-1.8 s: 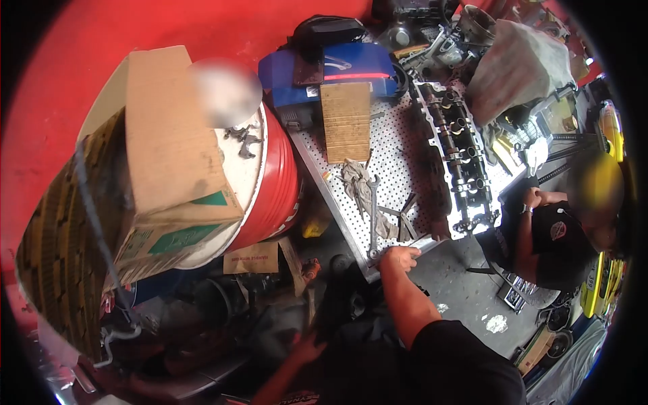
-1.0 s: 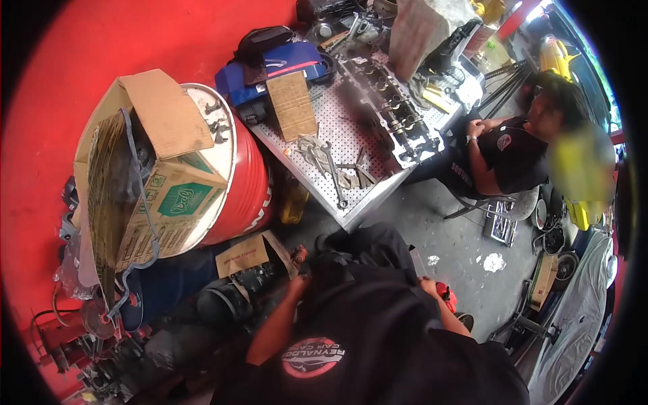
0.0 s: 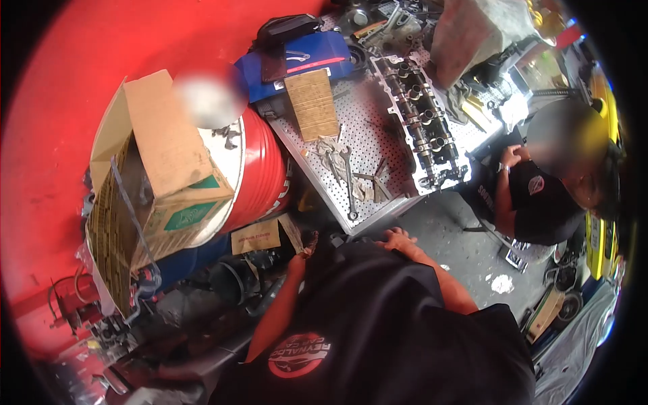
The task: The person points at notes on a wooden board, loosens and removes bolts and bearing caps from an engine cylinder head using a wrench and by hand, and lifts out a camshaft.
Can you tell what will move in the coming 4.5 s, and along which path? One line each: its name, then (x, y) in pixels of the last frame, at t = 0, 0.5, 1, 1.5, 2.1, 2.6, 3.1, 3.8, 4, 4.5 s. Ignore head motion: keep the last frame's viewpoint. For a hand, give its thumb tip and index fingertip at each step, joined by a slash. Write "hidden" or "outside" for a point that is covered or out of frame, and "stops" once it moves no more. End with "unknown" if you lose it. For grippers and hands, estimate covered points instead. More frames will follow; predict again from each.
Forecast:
left hand: (310, 257)/(309, 254) (318, 225)/(314, 220) (353, 203)/(348, 204) (338, 224)/(330, 223) (329, 235)/(324, 229) (301, 251)/(297, 252) (336, 252)/(332, 252) (335, 246)/(330, 245) (334, 241)/(332, 240) (323, 246)/(321, 242)
right hand: (379, 246)/(387, 235) (387, 260)/(396, 262) (407, 264)/(412, 262) (414, 242)/(418, 239) (393, 256)/(397, 257) (395, 230)/(399, 223) (415, 221)/(414, 213) (462, 308)/(436, 276) (464, 298)/(442, 269) (453, 353)/(443, 341)

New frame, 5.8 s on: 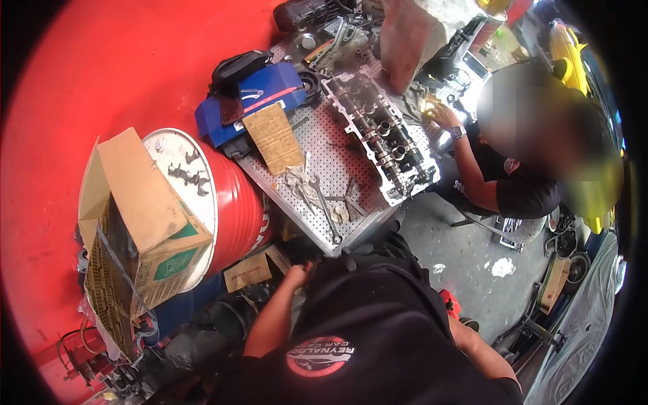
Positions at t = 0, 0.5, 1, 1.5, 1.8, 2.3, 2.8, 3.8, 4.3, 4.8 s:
left hand: (311, 266)/(307, 273) (319, 266)/(316, 265) (317, 266)/(312, 267) (317, 262)/(314, 262) (303, 225)/(296, 218) (296, 204)/(287, 196) (308, 257)/(305, 258) (294, 278)/(295, 281) (332, 294)/(329, 295) (313, 241)/(308, 239)
right hand: (425, 347)/(420, 328) (427, 341)/(421, 322) (421, 340)/(415, 320) (416, 340)/(411, 319) (414, 343)/(410, 321) (401, 371)/(401, 348) (435, 341)/(424, 318) (405, 177)/(405, 162) (374, 42)/(370, 33) (402, 54)/(400, 49)

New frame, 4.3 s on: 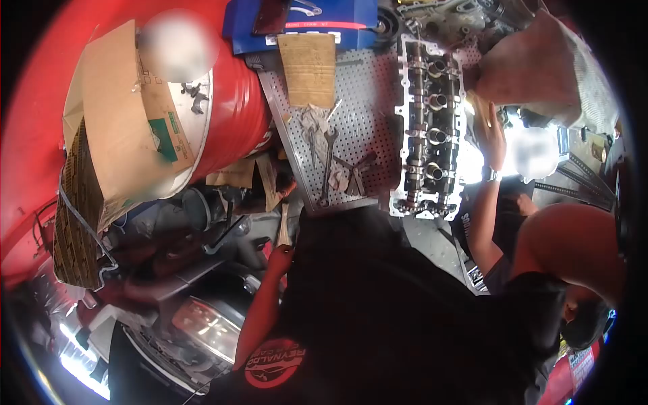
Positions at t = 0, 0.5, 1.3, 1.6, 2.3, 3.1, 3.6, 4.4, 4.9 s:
small metal T-handle socket wrench: (333, 109) (333, 109) (317, 124) (314, 143) (313, 187) (341, 242) (336, 284) (469, 247) (426, 237)
dirty grey-white rag: (315, 130) (315, 130) (315, 138) (310, 149) (321, 147) (310, 202) (340, 259) stops
left hand: (293, 249)/(291, 248) (299, 196)/(296, 189) (326, 133)/(322, 129) (324, 140)/(322, 135) (324, 156)/(322, 137) (311, 160)/(321, 149) (318, 204)/(323, 203) (417, 186)/(421, 179) (427, 188)/(428, 185)
right hand: (516, 89)/(520, 70) (534, 147)/(537, 133) (361, 285)/(361, 277) (319, 230)/(326, 227) (350, 185)/(351, 179) (373, 214)/(371, 204) (341, 227)/(336, 211) (361, 230)/(365, 224) (427, 219)/(425, 196)

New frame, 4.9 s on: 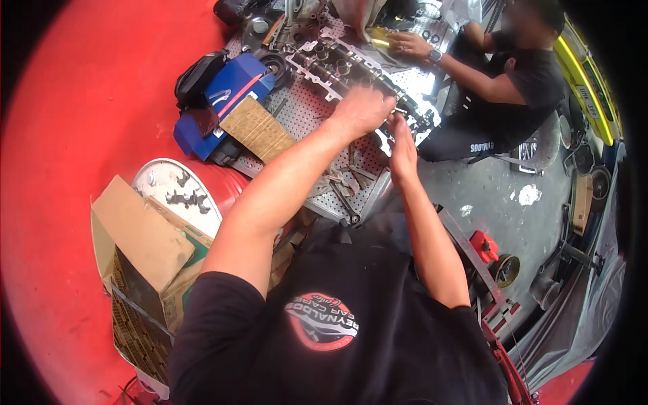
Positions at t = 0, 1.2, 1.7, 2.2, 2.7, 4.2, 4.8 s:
small metal T-handle socket wrench: (393, 113) (394, 94) (380, 87) (373, 87) (356, 67) (376, 80) (367, 87)
left hand: (382, 109)/(381, 107) (383, 92)/(393, 87) (388, 101)/(380, 91) (393, 107)/(374, 101) (350, 78)/(347, 76) (385, 75)/(376, 81) (388, 96)/(381, 89)
right hand: (403, 122)/(392, 118) (402, 86)/(387, 91) (397, 82)/(380, 85) (367, 89)/(371, 96) (381, 64)/(372, 69) (287, 32)/(283, 26) (261, 34)/(261, 31)

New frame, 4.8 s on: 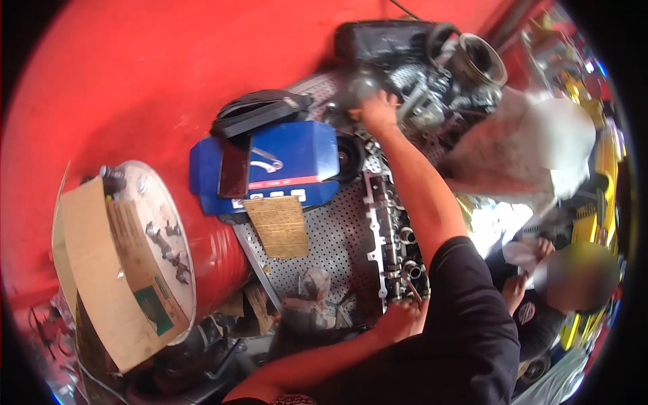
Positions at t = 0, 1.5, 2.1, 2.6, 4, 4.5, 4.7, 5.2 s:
small metal T-handle socket wrench: (412, 288) (419, 265) (412, 303) hidden (415, 197) (402, 177) (396, 168) (401, 211)
left hand: (420, 315)/(421, 302) (415, 280)/(405, 273) (406, 300)/(407, 296) (392, 290)/(385, 281) (394, 210)/(405, 205) (403, 207)/(393, 198) (396, 194)/(388, 189) (401, 212)/(398, 201)
right hand: (363, 110)/(366, 103) (452, 262)/(460, 253) (415, 318)/(417, 299) (382, 275)/(382, 257) (415, 221)/(412, 195) (399, 180)/(387, 185) (404, 182)/(383, 190) (400, 211)/(392, 200)

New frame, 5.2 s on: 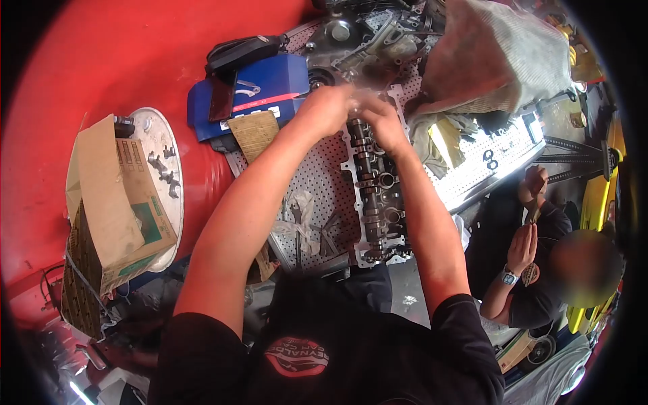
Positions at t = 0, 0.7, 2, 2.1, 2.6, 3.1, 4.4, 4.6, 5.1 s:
small metal T-handle socket wrench: (356, 106) hidden (357, 88) (359, 92) (370, 111) (363, 115) (341, 94) (331, 99) (339, 84)
left hand: (354, 104)/(353, 98) (362, 101)/(360, 96) (349, 99)/(339, 95) (353, 100)/(342, 97) (237, 92)/(208, 91) (237, 88)/(212, 91) (241, 117)/(235, 100) (215, 106)/(214, 89) (231, 98)/(207, 99)
right hand: (355, 105)/(350, 100) (359, 107)/(358, 99) (361, 88)/(343, 91) (361, 81)/(341, 88) (362, 94)/(350, 107) (356, 93)/(343, 108) (337, 109)/(332, 103) (331, 110)/(328, 104) (334, 97)/(345, 80)

